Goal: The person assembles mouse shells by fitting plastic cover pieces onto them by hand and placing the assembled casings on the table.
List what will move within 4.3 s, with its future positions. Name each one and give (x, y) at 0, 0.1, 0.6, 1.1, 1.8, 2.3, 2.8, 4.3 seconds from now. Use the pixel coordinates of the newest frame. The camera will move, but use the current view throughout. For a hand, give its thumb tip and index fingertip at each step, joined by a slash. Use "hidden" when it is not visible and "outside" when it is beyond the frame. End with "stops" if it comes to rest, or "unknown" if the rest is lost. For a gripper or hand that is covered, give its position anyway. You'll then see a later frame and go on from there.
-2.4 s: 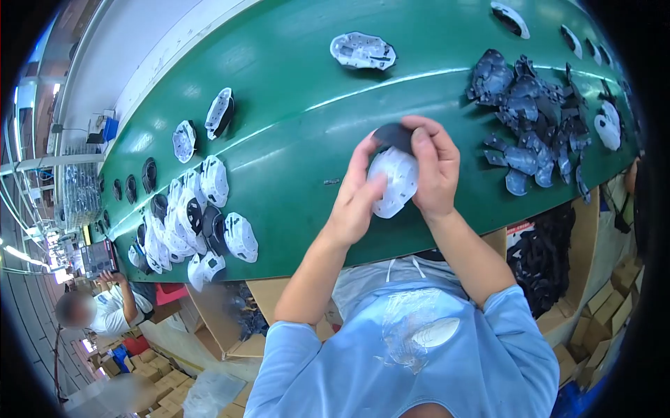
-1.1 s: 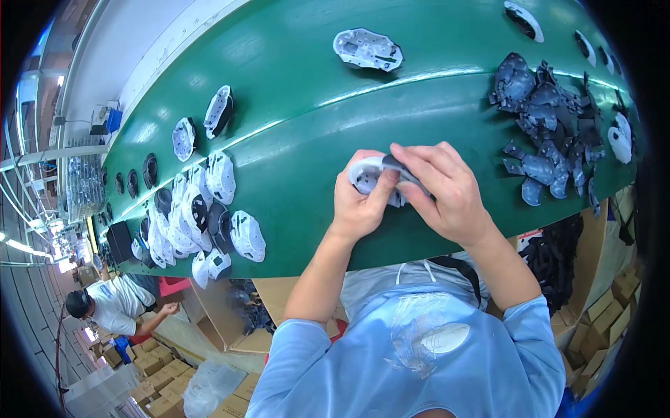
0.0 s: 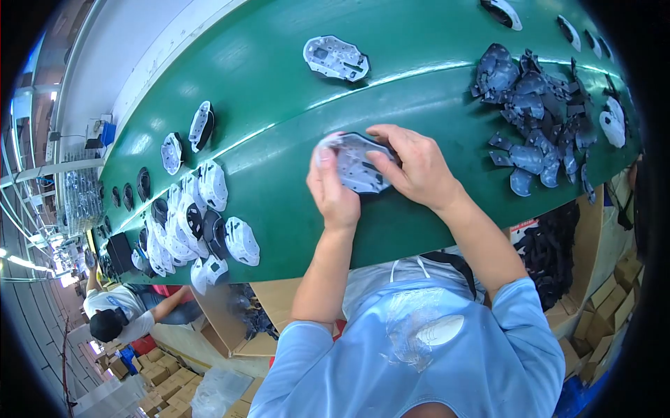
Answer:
white mouse shell: (354, 163) (347, 163) (356, 140) (375, 152) (357, 174) (367, 177) (366, 169) (369, 171)
black side cover piece: (366, 138) (360, 138) (374, 124) hidden hidden hidden hidden hidden
left hand: (320, 152)/(343, 136) (309, 155)/(330, 136) (327, 138)/(358, 125) (392, 162)/(379, 107) (348, 192)/(353, 122) (340, 185)/(364, 124) (337, 199)/(354, 124) (356, 170)/(361, 169)
right hand: (376, 153)/(377, 141) (375, 157)/(377, 146) (395, 144)/(397, 127) (501, 167)/(495, 131) (376, 202)/(388, 166) (380, 168)/(383, 154) (376, 190)/(373, 156) (374, 195)/(378, 162)

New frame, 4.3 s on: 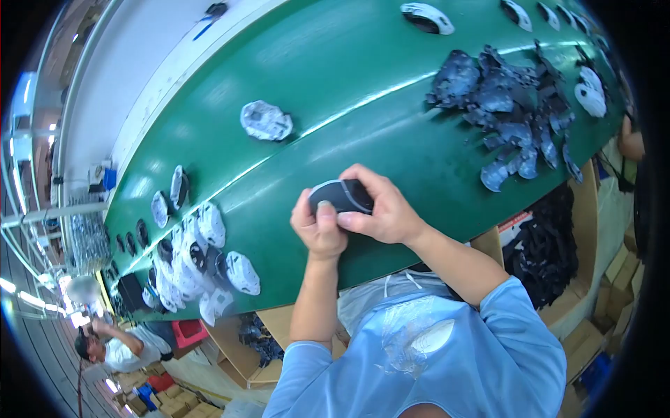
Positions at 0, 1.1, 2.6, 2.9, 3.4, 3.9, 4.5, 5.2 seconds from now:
white mouse shell: (341, 198) (291, 112) stops
black mouse top cover: (343, 194) (291, 112) stops
white mouse shell: (211, 224) (229, 207) (337, 227) (330, 200) (323, 198) (323, 201) (341, 194) (325, 187)
black side cover piece: hidden hidden (494, 193) (360, 187) (339, 188) (334, 187) (340, 169) (336, 188)
left hand: (322, 200)/(330, 198) (241, 214)/(211, 206) (355, 241)/(340, 212) (303, 193)/(322, 171) (300, 200)/(309, 170) (315, 196)/(307, 183) (318, 176)/(329, 164) (303, 179)/(321, 159)
right hand: (340, 220)/(342, 190) (389, 170)/(381, 163) (492, 210)/(495, 179) (371, 192)/(356, 171) (342, 199)/(331, 179) (346, 203)/(338, 180) (345, 178)/(347, 171) (356, 208)/(353, 187)

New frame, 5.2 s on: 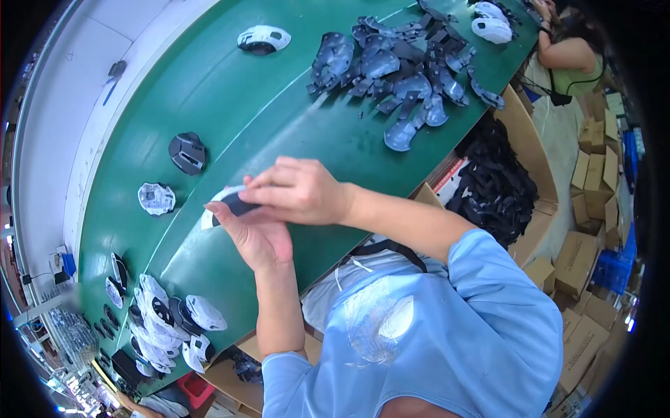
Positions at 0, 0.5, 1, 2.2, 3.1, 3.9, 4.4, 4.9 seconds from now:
white mouse shell: (230, 206) (259, 196) (263, 202) (254, 207) (195, 115) (180, 152) stops
black mouse top cover: hidden (375, 157) (274, 206) (254, 207) (195, 115) (180, 152) stops
white mouse shell: (264, 40) (264, 40) (264, 40) (264, 40) (264, 40) (264, 40) (258, 71) (242, 150)
left hand: (210, 205)/(224, 182) (247, 203)/(248, 151) (217, 220)/(245, 165) (217, 223)/(225, 178) (181, 92)/(158, 96) (216, 99)/(202, 64) (261, 91)/(239, 72) (253, 158)/(240, 150)
right hand: (264, 215)/(251, 196) (380, 168)/(380, 154) (272, 221)/(258, 191) (275, 235)/(268, 193) (364, 158)/(350, 132) (469, 179)/(474, 166) (460, 161)/(465, 147) (489, 149)/(488, 138)

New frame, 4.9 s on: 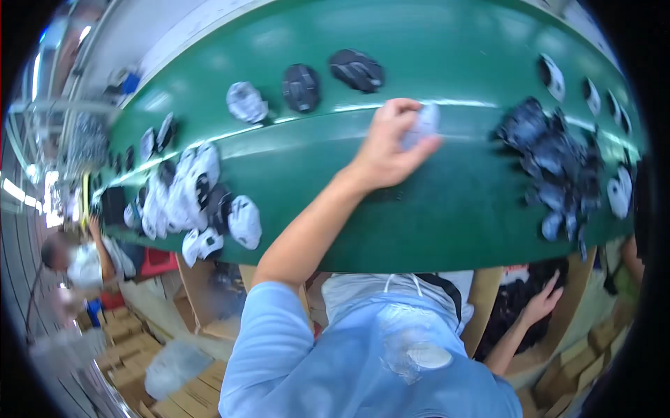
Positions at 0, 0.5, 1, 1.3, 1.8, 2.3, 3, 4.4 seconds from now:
white mouse shell: (421, 125) (406, 161) (398, 163) (390, 155) (396, 157) (402, 169) (404, 147) (410, 170)
black side cover piece: hidden (432, 175) (420, 170) (411, 165) (415, 154) (415, 146) (418, 128) hidden
left hand: (435, 145)/(424, 126) (399, 143)/(405, 125) (400, 159)/(393, 129) (387, 157)/(380, 128) (394, 160)/(386, 135) (394, 137)/(404, 137) (383, 125)/(390, 119) (412, 172)/(434, 135)
right hand: (553, 281)/(558, 273) (436, 194)/(431, 155) (424, 166)/(413, 145) (410, 169)/(411, 148) (415, 173)/(419, 148) (417, 154)/(419, 147) (436, 147)/(441, 130) (546, 203)/(550, 191)

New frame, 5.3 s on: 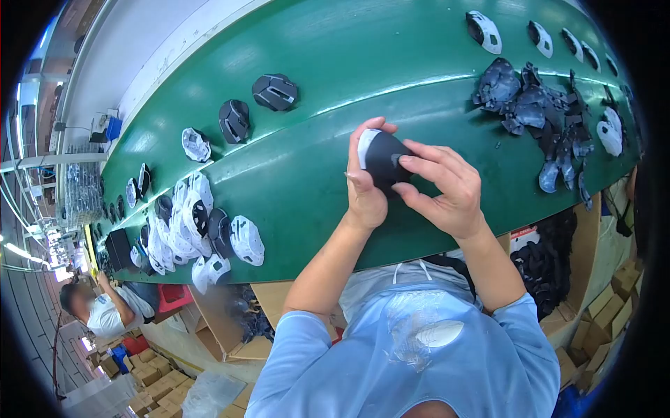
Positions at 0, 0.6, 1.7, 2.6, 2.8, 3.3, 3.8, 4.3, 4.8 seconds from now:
white mouse shell: (381, 158) (375, 161) (388, 166) (367, 67) stops
black mouse top cover: (387, 160) (376, 161) (391, 163) (367, 67) stops
white mouse shell: (247, 240) (247, 240) (247, 240) (258, 227) (290, 194) (308, 164) (340, 173) (369, 180) (359, 187)
black side cover piece: hidden hidden hidden hidden hidden hidden hidden (388, 179) (374, 176)
left hand: (339, 182)/(380, 119) (369, 165)/(377, 120) (386, 169)/(389, 141) (279, 240)/(242, 236) (305, 223)/(259, 196) (334, 177)/(305, 161) (356, 187)/(339, 149) (345, 186)/(350, 151) (345, 191)/(344, 172)
right hand: (401, 190)/(405, 158) (394, 189)/(388, 155) (405, 193)/(406, 147) (395, 61)/(403, 37) (491, 145)/(481, 124) (551, 248)/(551, 247) (542, 249)/(545, 245) (399, 179)/(388, 161) (379, 190)/(371, 163)

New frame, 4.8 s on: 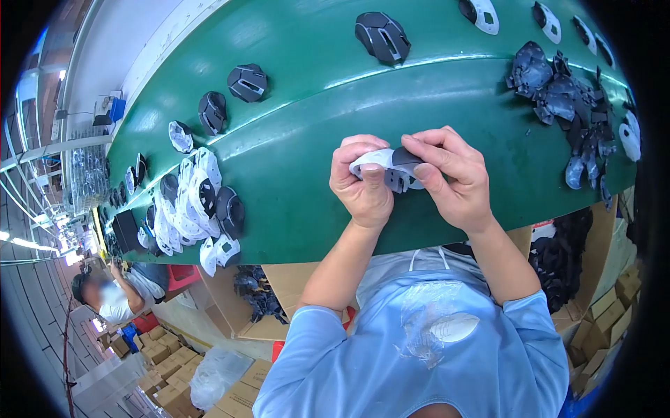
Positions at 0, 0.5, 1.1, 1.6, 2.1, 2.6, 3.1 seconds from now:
white mouse shell: (387, 168) (416, 153) (437, 146) (457, 139) (468, 150) (428, 153) (422, 159)
black side cover piece: (407, 158) (409, 124) (389, 122) hidden hidden hidden hidden
black mouse top cover: hidden hidden hidden (553, 91) (570, 114) (427, 155) (418, 153)
left hand: (375, 173)/(372, 150) (383, 140)/(370, 115) (340, 135)/(363, 117) (391, 119)/(400, 97) (396, 132)/(419, 92) (425, 171)/(401, 97) (404, 205)/(394, 104)
right hand: (412, 174)/(405, 142) (416, 137)/(415, 121) (411, 137)/(413, 127) (538, 127)/(545, 88) (594, 163)/(610, 151) (427, 187)/(444, 147) (421, 187)/(434, 148)

